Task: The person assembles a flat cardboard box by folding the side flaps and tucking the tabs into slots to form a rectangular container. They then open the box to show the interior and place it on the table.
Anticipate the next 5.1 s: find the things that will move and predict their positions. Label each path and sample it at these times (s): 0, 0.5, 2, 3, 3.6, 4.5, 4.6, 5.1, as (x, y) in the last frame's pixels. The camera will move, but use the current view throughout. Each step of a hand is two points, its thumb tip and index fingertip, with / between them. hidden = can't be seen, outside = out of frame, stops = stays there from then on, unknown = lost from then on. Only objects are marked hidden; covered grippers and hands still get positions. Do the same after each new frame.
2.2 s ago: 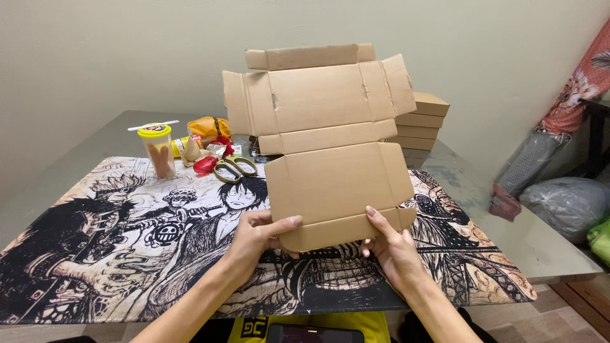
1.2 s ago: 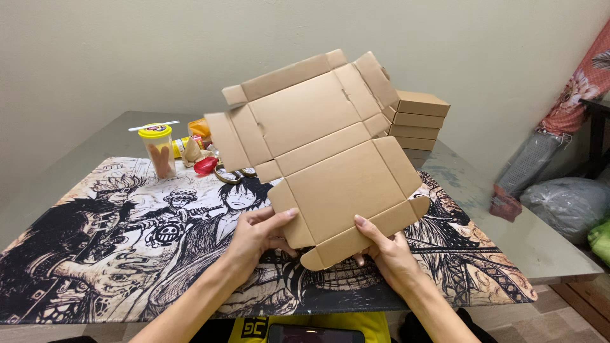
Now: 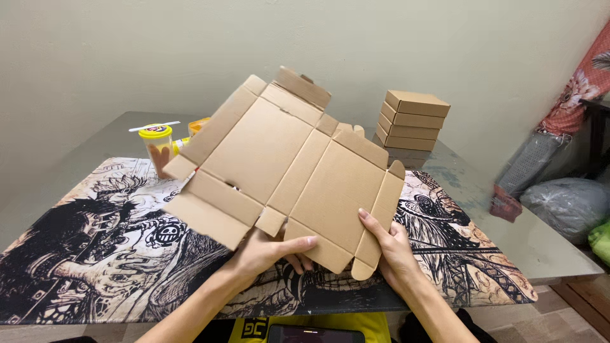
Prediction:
flat brown cardboard box blank: (298, 171) (280, 162) (330, 168) (343, 177) (348, 175) (349, 178) (349, 180) (329, 152)
left hand: (318, 248)/(315, 247) (315, 240)/(314, 256) (272, 201)/(298, 205) (283, 211)/(286, 208) (303, 228)/(296, 216) (312, 244)/(297, 218) (312, 246)/(299, 220) (301, 227)/(291, 206)
right hand: (363, 220)/(359, 212) (350, 230)/(352, 240) (403, 213)/(400, 223) (403, 211)/(413, 231) (384, 209)/(384, 231) (353, 230)/(352, 223) (354, 230)/(355, 225) (348, 231)/(344, 236)

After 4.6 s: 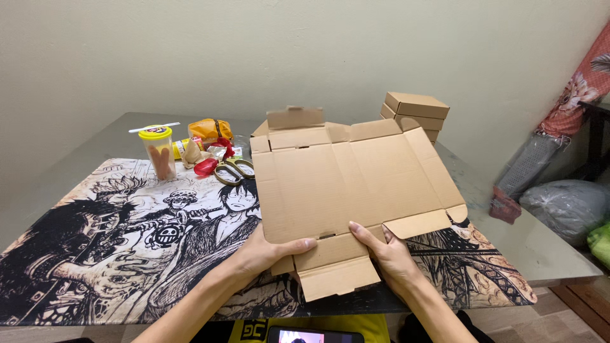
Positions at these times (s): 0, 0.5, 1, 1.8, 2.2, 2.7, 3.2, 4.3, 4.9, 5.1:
flat brown cardboard box blank: (350, 181) (330, 153) (330, 158) (335, 159) (337, 158) (337, 156) (335, 148) (307, 147) (308, 134) (310, 133)
left hand: (313, 248)/(300, 221) (302, 228)/(292, 207) (318, 258)/(308, 224) (321, 266)/(312, 220) (320, 262)/(310, 228) (320, 260)/(309, 230) (322, 257)/(313, 229) (324, 259)/(322, 261) (319, 246)/(319, 245) (320, 247)/(320, 240)
right hand: (355, 232)/(355, 227) (349, 233)/(345, 237) (354, 230)/(348, 230) (348, 239)/(341, 238) (345, 238)/(340, 241) (347, 237)/(341, 240) (338, 238)/(344, 230) (363, 218)/(361, 212) (349, 226)/(349, 227) (346, 229)/(344, 229)

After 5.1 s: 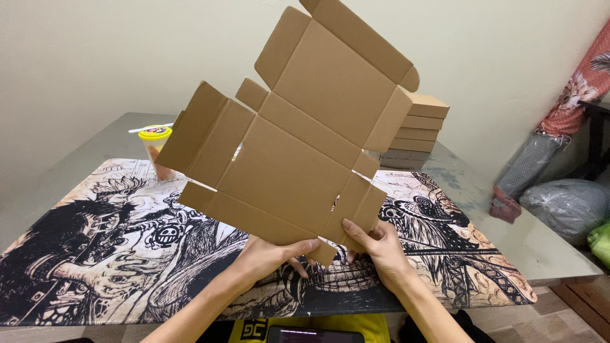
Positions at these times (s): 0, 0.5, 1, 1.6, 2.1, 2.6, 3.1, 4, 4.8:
flat brown cardboard box blank: (309, 132) (307, 139) (301, 138) (310, 135) (312, 140) (298, 139) (301, 147) (310, 143) (315, 144)
left hand: (319, 247)/(319, 240) (309, 231)/(312, 241) (310, 230)/(313, 244) (298, 218)/(304, 226) (294, 214)/(304, 223) (282, 214)/(292, 209) (285, 214)/(296, 218) (300, 221)/(316, 229) (305, 228)/(315, 249)
right hand: (346, 229)/(343, 229) (362, 218)/(372, 227) (345, 228)/(346, 221) (353, 223)/(353, 214) (352, 228)/(351, 235) (373, 211)/(366, 218) (381, 209)/(362, 210) (368, 214)/(354, 218) (378, 210)/(361, 214)

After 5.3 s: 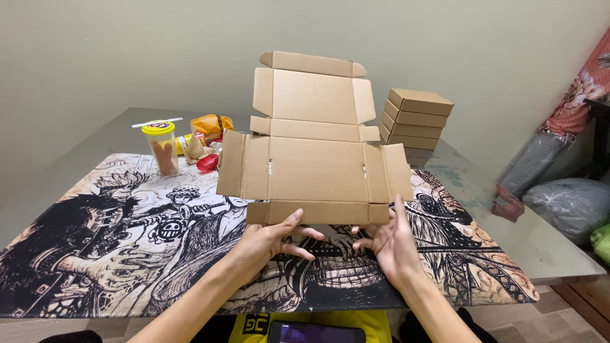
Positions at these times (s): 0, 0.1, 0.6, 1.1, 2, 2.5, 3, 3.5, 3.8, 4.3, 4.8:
flat brown cardboard box blank: (315, 132) (315, 131) (319, 135) (322, 136) (317, 132) (309, 132) (308, 133) (310, 133) (318, 134) (329, 136) (326, 143)
left hand: (303, 219)/(316, 239) (303, 219)/(315, 238) (296, 211)/(315, 213) (293, 211)/(303, 219) (288, 210)/(301, 217) (286, 208)/(292, 215) (284, 209)/(291, 214) (287, 207)/(294, 217) (289, 213)/(302, 217) (295, 213)/(306, 228) (276, 200)/(321, 199)
right hand: (398, 200)/(369, 202) (400, 200)/(368, 197) (372, 211)/(369, 215) (374, 210)/(369, 213) (383, 205)/(370, 208) (391, 204)/(372, 210) (391, 204)/(373, 212) (391, 208)/(369, 205) (372, 211)/(355, 211) (379, 211)/(369, 211) (381, 212)/(368, 211)

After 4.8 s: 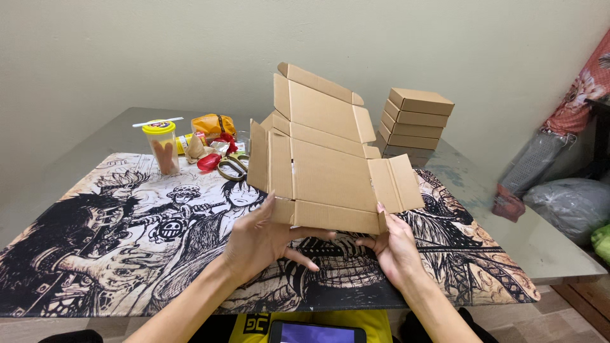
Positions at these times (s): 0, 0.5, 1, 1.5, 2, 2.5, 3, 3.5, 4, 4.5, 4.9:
left hand: (276, 199)/(321, 198) (307, 228)/(304, 217) (296, 220)/(307, 227) (298, 212)/(316, 216) (298, 213)/(317, 215) (304, 218)/(323, 229) (298, 217)/(305, 229) (295, 215)/(310, 216) (294, 213)/(308, 222) stops
right hand: (381, 211)/(369, 210) (374, 212)/(364, 219) (367, 213)/(373, 189) (365, 213)/(371, 196) (369, 214)/(379, 197) (369, 217)/(374, 201) (373, 212)/(374, 203) (370, 215)/(371, 203) (364, 220)/(369, 205) stops

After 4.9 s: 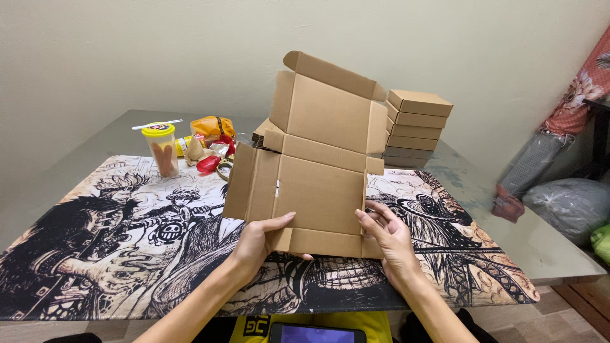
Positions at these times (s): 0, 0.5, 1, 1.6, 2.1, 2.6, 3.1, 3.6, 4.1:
flat brown cardboard box blank: (324, 155) (325, 156) (325, 158) (330, 159) (325, 158) (318, 161) (334, 165) (337, 164) (321, 167)
left hand: (294, 219)/(306, 223) (296, 219)/(309, 222) (292, 223)/(300, 220) (296, 229)/(304, 223) (293, 223)/(299, 217) (291, 214)/(303, 227) (298, 214)/(269, 181) (294, 217)/(297, 191) (282, 201)/(286, 195)
right hand: (361, 221)/(366, 205) (361, 220)/(366, 206) (363, 220)/(368, 205) (370, 221)/(367, 211) (354, 221)/(357, 206) (384, 215)/(373, 213) (401, 211)/(396, 229) (400, 210)/(393, 211) (389, 210)/(381, 214)

